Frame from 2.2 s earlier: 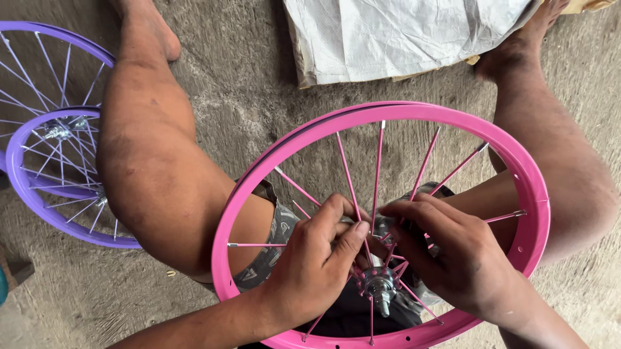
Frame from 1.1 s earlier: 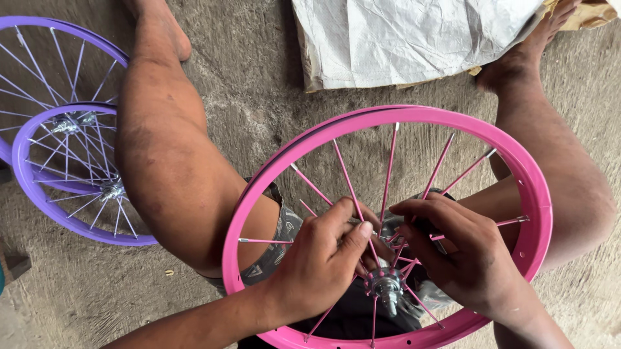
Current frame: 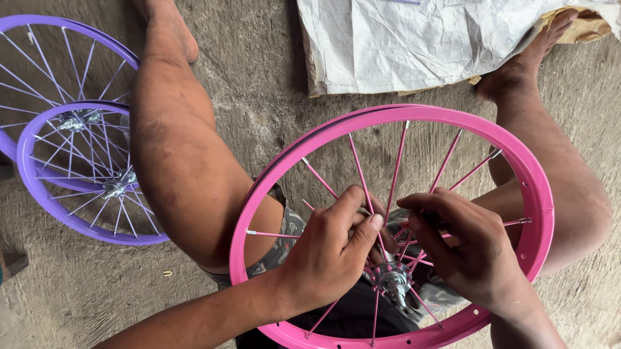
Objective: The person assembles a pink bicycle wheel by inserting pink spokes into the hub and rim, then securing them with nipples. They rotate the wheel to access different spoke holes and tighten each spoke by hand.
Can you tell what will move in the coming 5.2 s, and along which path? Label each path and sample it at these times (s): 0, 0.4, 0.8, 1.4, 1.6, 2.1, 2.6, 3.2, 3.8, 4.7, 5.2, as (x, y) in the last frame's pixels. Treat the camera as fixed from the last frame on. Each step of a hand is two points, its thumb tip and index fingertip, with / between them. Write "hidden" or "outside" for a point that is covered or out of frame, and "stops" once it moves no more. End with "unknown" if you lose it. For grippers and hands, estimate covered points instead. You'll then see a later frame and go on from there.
pink bicycle wheel: (392, 233) (392, 234) (388, 238) (387, 236) (386, 236) (388, 235) (386, 235) (386, 236) (388, 231) (345, 205) (333, 204)
left hand: (381, 218)/(376, 215) (380, 214)/(381, 205) (390, 301)/(374, 215) (390, 309)/(403, 238) (387, 314)/(404, 239) (393, 311)/(408, 251) (387, 300)/(402, 247) (388, 305)/(406, 247) (390, 300)/(411, 221) outside outside
right hand: (413, 224)/(408, 202) (413, 225)/(409, 202) (409, 223)/(403, 204) (406, 228)/(402, 208) (406, 227)/(400, 207) (409, 227)/(403, 208) (403, 229)/(396, 211) (409, 225)/(402, 209) (440, 216)/(429, 182) outside outside

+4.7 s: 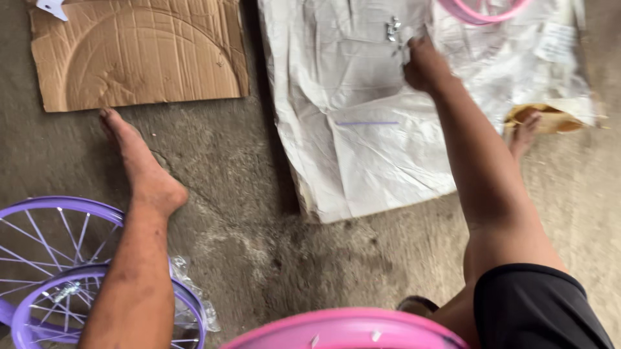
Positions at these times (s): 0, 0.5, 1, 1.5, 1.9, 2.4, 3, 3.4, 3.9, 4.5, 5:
pink bicycle wheel: (344, 332) (331, 344) outside outside outside outside outside outside outside outside outside
silver spoke nipple: hidden hidden hidden (385, 184) (388, 226) (393, 291) (400, 290) (384, 303) (381, 307) (372, 302) (369, 293)
left hand: (113, 127)/(119, 128) (104, 138)/(129, 124) (124, 147)/(106, 112) outside outside outside/(374, 318) (389, 344)/(400, 310) (381, 331)/(394, 320) (381, 323)/(392, 323) (371, 308)/(381, 312) (370, 301)/(386, 309)
right hand: (406, 61)/(406, 42) (403, 50)/(408, 43) (377, 54)/(377, 53) (406, 183)/(381, 177) (414, 261)/(395, 259) (410, 304)/(395, 291) (419, 299)/(410, 295) (409, 294)/(400, 291) (409, 295)/(400, 296) (395, 293)/(388, 296) (392, 281)/(380, 279)

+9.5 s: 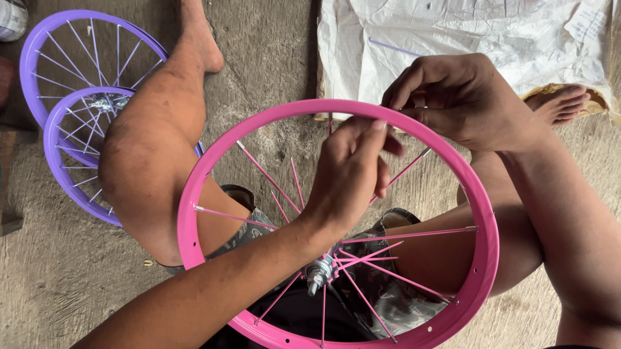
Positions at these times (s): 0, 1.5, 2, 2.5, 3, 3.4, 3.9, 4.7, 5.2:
pink bicycle wheel: (339, 231) (340, 229) (339, 230) (357, 242) (364, 226) (302, 243) (341, 203) (348, 243) (355, 243)
silver spoke nipple: hidden (386, 129) (423, 155) (453, 177) (454, 173) (454, 170) (456, 164) (447, 169) (460, 180)
silver spoke nipple: hidden hidden hidden hidden hidden hidden (453, 12) (370, 105) hidden
left hand: (377, 125)/(391, 143) (379, 128)/(399, 146) (322, 232)/(314, 201) (349, 231)/(344, 214) outside outside (340, 185)/(336, 145) (362, 205)/(361, 206) (378, 212)/(375, 214)
right hand: (408, 120)/(394, 108) (414, 121)/(401, 107) (396, 148)/(372, 114) (452, 190)/(432, 148) (438, 36)/(445, 28) (427, 5)/outside outside (378, 107)/(370, 104) (393, 131)/(380, 130)

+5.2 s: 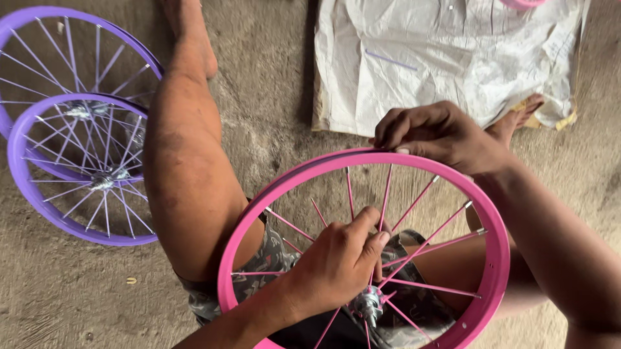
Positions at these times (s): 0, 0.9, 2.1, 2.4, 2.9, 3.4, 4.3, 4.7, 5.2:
left hand: (385, 233)/(381, 234) (391, 235)/(385, 234) (401, 168)/(402, 161) (393, 157)/(401, 162) (387, 165)/(399, 172) (389, 165)/(397, 170) (390, 161)/(402, 167) stops
right hand: (401, 154)/(388, 151) (413, 156)/(403, 151) (411, 149)/(398, 147) (405, 151)/(390, 148) (408, 148)/(390, 143) (404, 148)/(390, 144) (404, 153)/(388, 147) (410, 152)/(389, 143) (408, 149)/(387, 141)

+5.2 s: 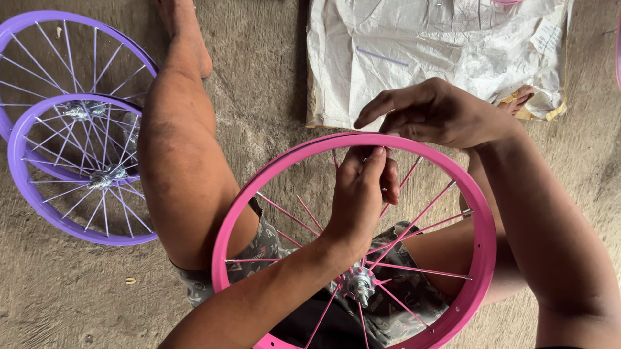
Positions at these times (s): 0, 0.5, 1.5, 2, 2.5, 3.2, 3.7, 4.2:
left hand: (382, 148)/(391, 161) (373, 148)/(389, 160) (379, 144)/(386, 154) (373, 144)/(387, 160) (379, 148)/(390, 152) (375, 145)/(390, 148) (375, 145)/(393, 154) (377, 148)/(391, 146)
right hand: (396, 138)/(375, 132) (396, 141)/(382, 137) (386, 138)/(361, 125) (383, 144)/(356, 134) (381, 147)/(357, 134) (381, 149)/(356, 132) (399, 139)/(370, 132) (396, 144)/(365, 131)

